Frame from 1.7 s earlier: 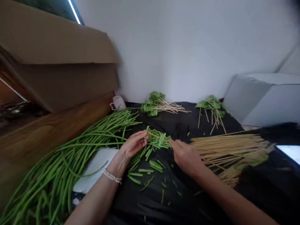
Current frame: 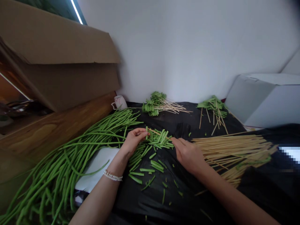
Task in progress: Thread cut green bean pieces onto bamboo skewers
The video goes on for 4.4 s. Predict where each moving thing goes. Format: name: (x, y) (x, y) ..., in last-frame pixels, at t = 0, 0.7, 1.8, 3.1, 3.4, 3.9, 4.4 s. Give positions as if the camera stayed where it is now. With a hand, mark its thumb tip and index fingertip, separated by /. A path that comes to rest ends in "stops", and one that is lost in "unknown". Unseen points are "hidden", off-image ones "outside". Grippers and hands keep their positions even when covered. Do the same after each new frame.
cut green bean piece: hidden hidden hidden hidden hidden (154, 138) (143, 129)
left hand: (149, 133)/(148, 131) (145, 131)/(147, 128) (147, 131)/(146, 131) (161, 145)/(163, 141) (167, 154)/(170, 143) (155, 139)/(155, 139) (145, 127)/(145, 127)

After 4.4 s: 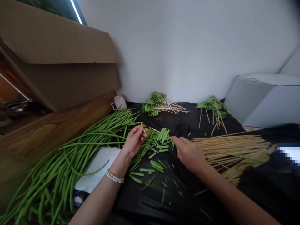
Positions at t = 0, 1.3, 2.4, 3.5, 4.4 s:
left hand: (145, 127)/(145, 127) (147, 130)/(147, 127) (148, 134)/(148, 132) (150, 141)/(152, 141) (150, 131)/(148, 128)

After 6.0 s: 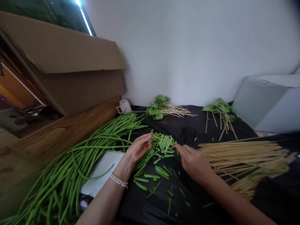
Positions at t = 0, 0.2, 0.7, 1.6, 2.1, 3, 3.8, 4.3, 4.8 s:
left hand: (152, 137)/(152, 135) (151, 136)/(151, 134) (154, 138)/(154, 138) (155, 142)/(156, 137) (153, 137)/(153, 136) (152, 137)/(153, 135) stops

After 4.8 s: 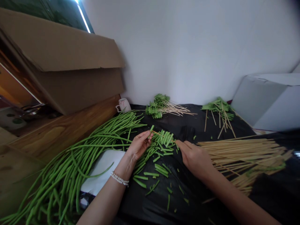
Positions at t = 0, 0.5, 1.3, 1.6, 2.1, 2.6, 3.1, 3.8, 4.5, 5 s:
cut green bean piece: (151, 131) (151, 131) (154, 133) (158, 137) hidden hidden hidden hidden hidden hidden
cut green bean piece: hidden hidden hidden hidden hidden hidden (144, 151) (149, 132) stops
left hand: (151, 133)/(152, 132) (151, 133)/(151, 132) (154, 135)/(155, 135) (158, 138)/(158, 138) (146, 133)/(145, 136) (147, 153)/(145, 151) (145, 154)/(145, 153) (150, 133)/(151, 132) stops

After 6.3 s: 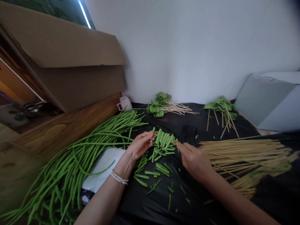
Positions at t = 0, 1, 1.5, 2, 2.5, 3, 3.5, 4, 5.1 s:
bamboo skewer with bean pieces: (166, 139) (168, 136) (168, 136) (168, 136) (168, 135) (168, 135) (169, 134) (168, 137) (167, 139)
cut green bean piece: hidden hidden hidden hidden hidden (154, 146) (154, 133) (151, 129) (153, 131)
left hand: (154, 134)/(155, 133) (139, 136)/(140, 132) (150, 133)/(151, 131) (144, 142)/(143, 141) (145, 132)/(149, 130) (154, 147)/(157, 145) (154, 136)/(153, 135) (151, 131)/(152, 129) (153, 133)/(152, 132)
right hand: (183, 150)/(175, 144) (184, 146)/(178, 141) (185, 147)/(178, 140) (186, 147)/(178, 140) (185, 147)/(178, 140) (186, 146)/(179, 140) (187, 146)/(179, 139) (185, 147)/(177, 141) (184, 149)/(176, 143)

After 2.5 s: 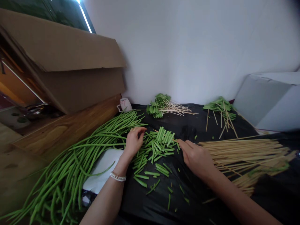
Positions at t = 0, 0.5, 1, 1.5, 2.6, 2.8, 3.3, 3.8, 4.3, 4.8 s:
cut green bean piece: hidden (153, 146) (154, 134) (151, 130) (152, 132) (154, 134) hidden hidden hidden hidden
cut green bean piece: hidden hidden hidden hidden hidden hidden (155, 147) (153, 134) (151, 130) (151, 131)
left hand: (145, 133)/(148, 131) (154, 148)/(157, 146) (154, 137)/(153, 136) (151, 132)/(151, 130) (152, 134)/(152, 133) (154, 137)/(153, 136) (157, 149)/(157, 146) (153, 136)/(152, 135) (150, 133)/(150, 130) (151, 134)/(150, 130)

